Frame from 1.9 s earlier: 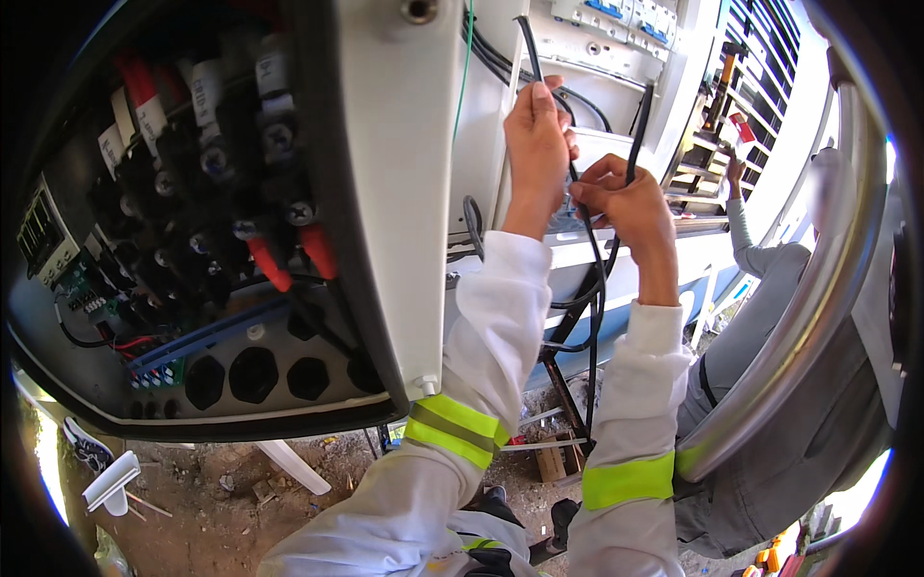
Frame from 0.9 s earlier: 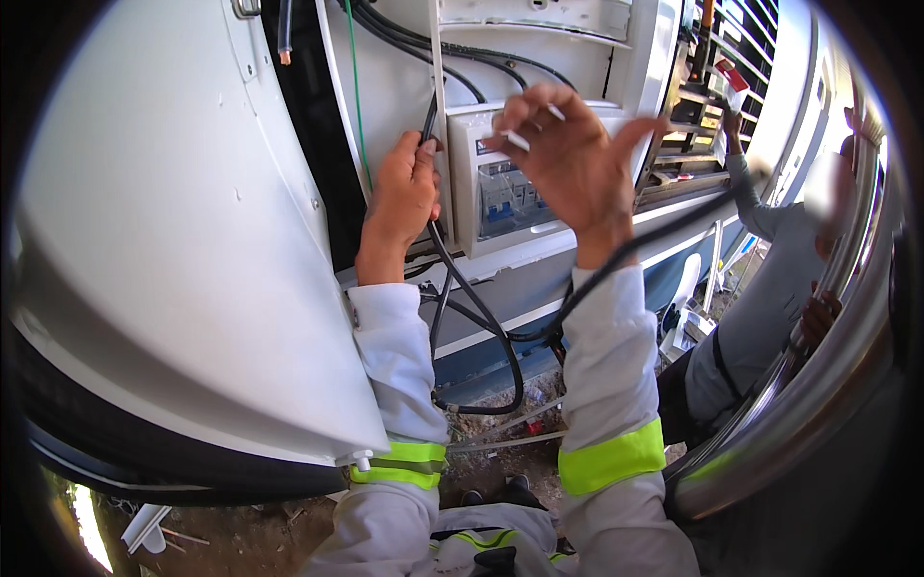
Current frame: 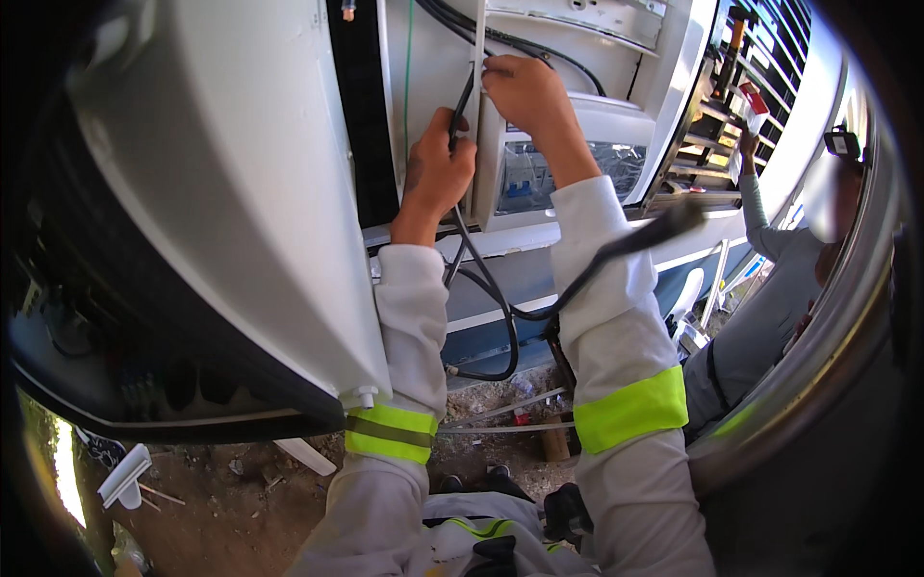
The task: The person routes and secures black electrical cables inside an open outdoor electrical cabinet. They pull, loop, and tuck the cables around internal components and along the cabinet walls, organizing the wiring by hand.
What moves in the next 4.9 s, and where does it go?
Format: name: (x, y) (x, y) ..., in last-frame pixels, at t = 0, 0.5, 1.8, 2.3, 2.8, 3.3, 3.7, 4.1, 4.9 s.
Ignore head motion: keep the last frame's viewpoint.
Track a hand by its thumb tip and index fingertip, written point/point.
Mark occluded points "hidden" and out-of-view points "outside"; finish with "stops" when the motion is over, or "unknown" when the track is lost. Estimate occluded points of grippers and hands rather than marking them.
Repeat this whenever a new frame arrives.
black electrical cable: (462, 231) (469, 227) (460, 177) (472, 153) (490, 88) (445, 119) (436, 121) (428, 123) (439, 109)
left hand: (464, 138)/(461, 128) (469, 134)/(464, 123) (477, 262)/(468, 229) (492, 202)/(464, 164) (454, 168)/(454, 157) (443, 163)/(441, 150) (430, 160)/(432, 151) (421, 163)/(425, 150) (431, 144)/(431, 136)
right hand: (493, 79)/(484, 75) (480, 55)/(479, 52) (467, 60)/(502, 50) (465, 57)/(503, 50) (468, 56)/(505, 47) (474, 71)/(490, 50) (440, 63)/(502, 44) (443, 60)/(486, 46) (464, 55)/(492, 60)

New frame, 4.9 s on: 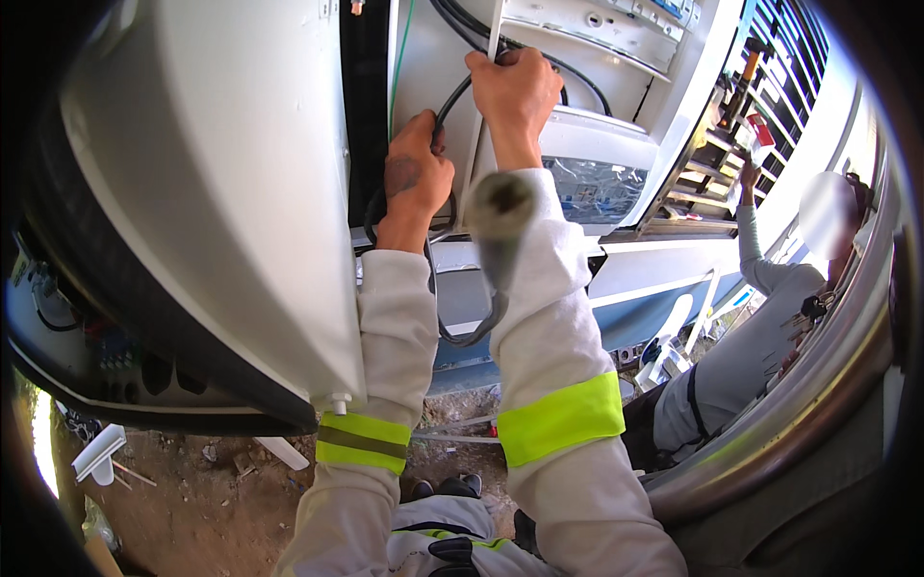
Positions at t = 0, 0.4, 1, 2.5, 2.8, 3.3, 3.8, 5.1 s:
black electrical cable: (442, 115) (451, 106) (476, 87) (470, 166) (470, 149) (471, 143) (472, 135) (474, 90)
thick black electrical cable: (495, 310) (495, 310) (495, 310) (547, 301) (555, 286) (550, 274) (518, 274) (556, 251)
left hand: (430, 150)/(431, 142) (439, 126)/(438, 124) (465, 125)/(461, 116) (490, 346)/(464, 331) (505, 331)/(484, 313) (508, 315)/(484, 293) (499, 268)/(470, 258) (474, 155)/(459, 157)
right hand: (473, 63)/(501, 70) (498, 45)/(502, 61) (512, 39)/(522, 56) (499, 49)/(520, 43) (505, 45)/(520, 44) (546, 19)/(568, 22) (587, 7)/(595, 7) (640, 1)/(624, 0)

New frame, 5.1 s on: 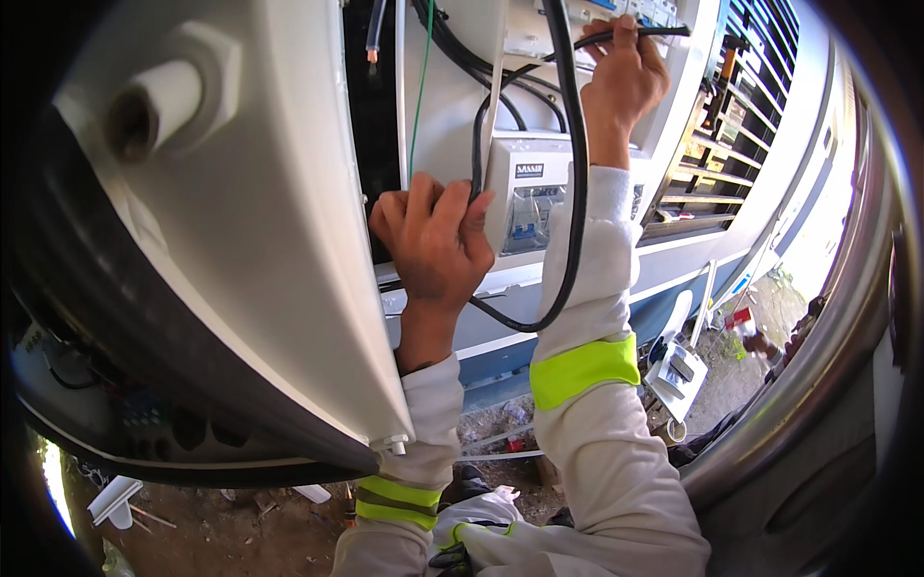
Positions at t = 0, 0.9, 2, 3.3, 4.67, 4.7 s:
black electrical cable: (478, 130) (511, 77) (516, 72) (516, 77) (443, 111) (438, 112)
left hand: (485, 196)/(470, 198) (480, 95)/(464, 107) (514, 123)/(472, 113) (496, 105)/(465, 92) (458, 99)/(418, 160) (458, 98)/(421, 157)
right hand: (627, 22)/(612, 23) outside outside outside (569, 7)/(567, 29) (568, 5)/(566, 27)

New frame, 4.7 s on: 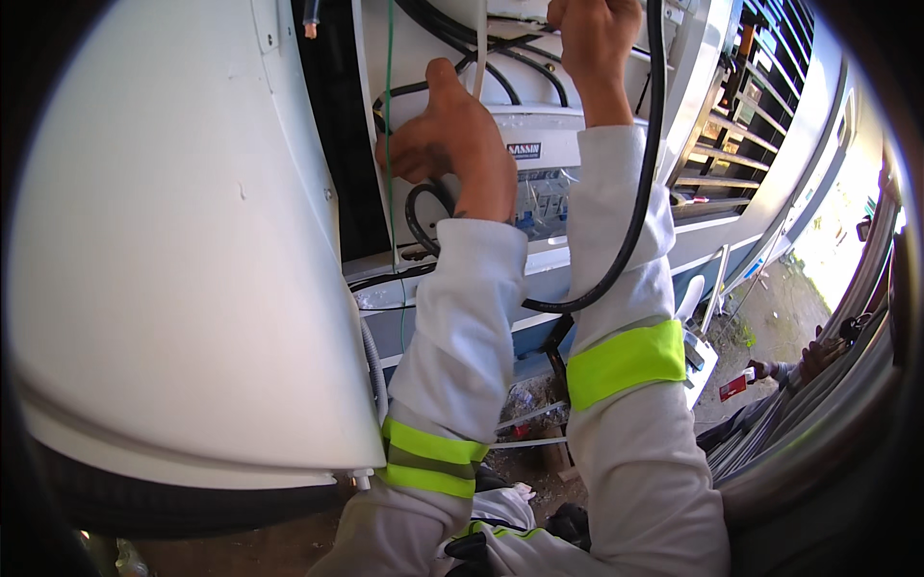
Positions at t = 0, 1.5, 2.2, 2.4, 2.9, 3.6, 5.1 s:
black electrical cable: (411, 89) (412, 96) (433, 84) (458, 66) (468, 70) stops
left hand: (435, 72)/(400, 141) (444, 80)/(387, 135) (420, 126)/(400, 103) (416, 72)/(423, 65) (427, 111)/(443, 82) (433, 104)/(450, 81) (494, 114)/(413, 95)
right hand: outside outside (459, 63)/(515, 75) (434, 74)/(510, 73) (446, 86)/(477, 84) (590, 29)/(617, 18) outside

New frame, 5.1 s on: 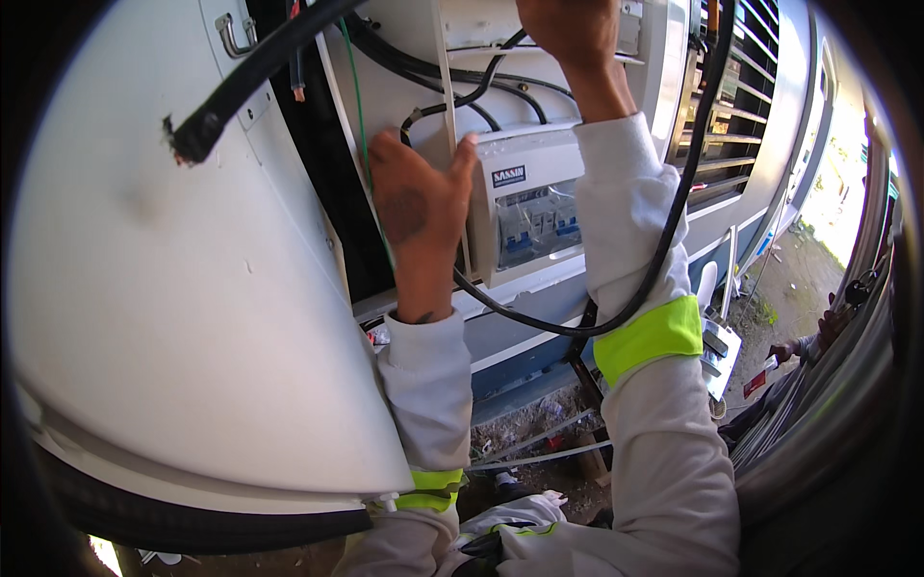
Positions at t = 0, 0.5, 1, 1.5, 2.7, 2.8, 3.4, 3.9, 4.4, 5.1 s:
black electrical cable: (439, 108) (461, 99) (460, 101) (467, 106) (472, 104) (472, 104) (471, 103) (451, 177) (474, 98) (465, 104)
left hand: (471, 142)/(390, 136) (457, 138)/(423, 130) (458, 134)/(430, 131) (462, 131)/(443, 131) (466, 133)/(445, 126) (466, 135)/(445, 128) (503, 118)/(426, 112) (524, 67)/(423, 83) (494, 88)/(421, 79) (435, 137)/(431, 136)

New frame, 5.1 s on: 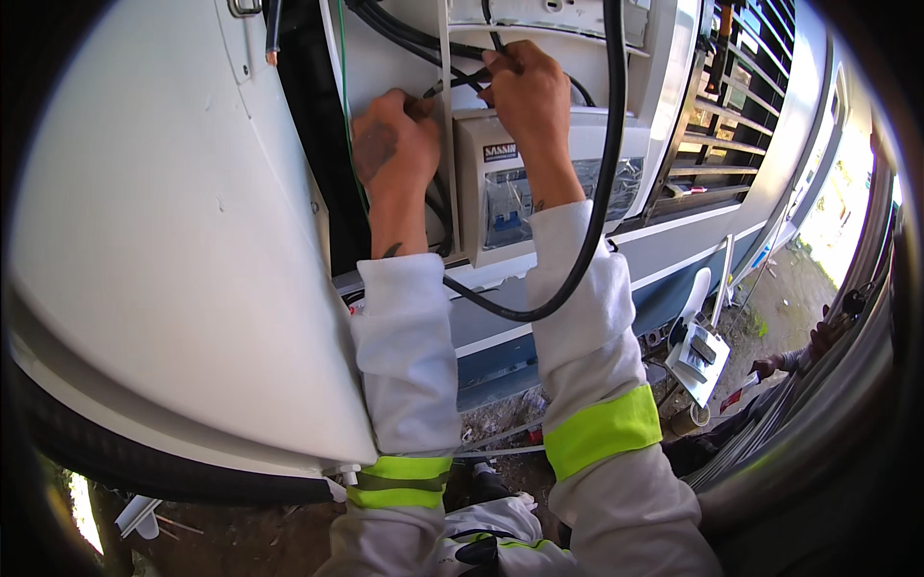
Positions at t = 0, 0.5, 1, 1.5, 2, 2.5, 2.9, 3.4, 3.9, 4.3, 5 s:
black electrical cable: (455, 82) (470, 82) (434, 93) (438, 88) (437, 91) (439, 89) (486, 90) (450, 87) (451, 86) (435, 94) (446, 83)
left hand: (422, 113)/(419, 112) outside outside outside outside outside (425, 63)/(431, 67) (443, 240)/(427, 212) (433, 106)/(424, 112) (431, 89)/(415, 92) (527, 328)/(496, 269)
right hand: (487, 55)/(495, 57) (478, 57)/(488, 74) (473, 71)/(479, 86) (476, 63)/(482, 75) (473, 64)/(488, 82) (472, 63)/(483, 83) (478, 65)/(481, 81) (486, 53)/(502, 61) (500, 48)/(522, 55) (501, 39)/(518, 46) (499, 40)/(516, 50)

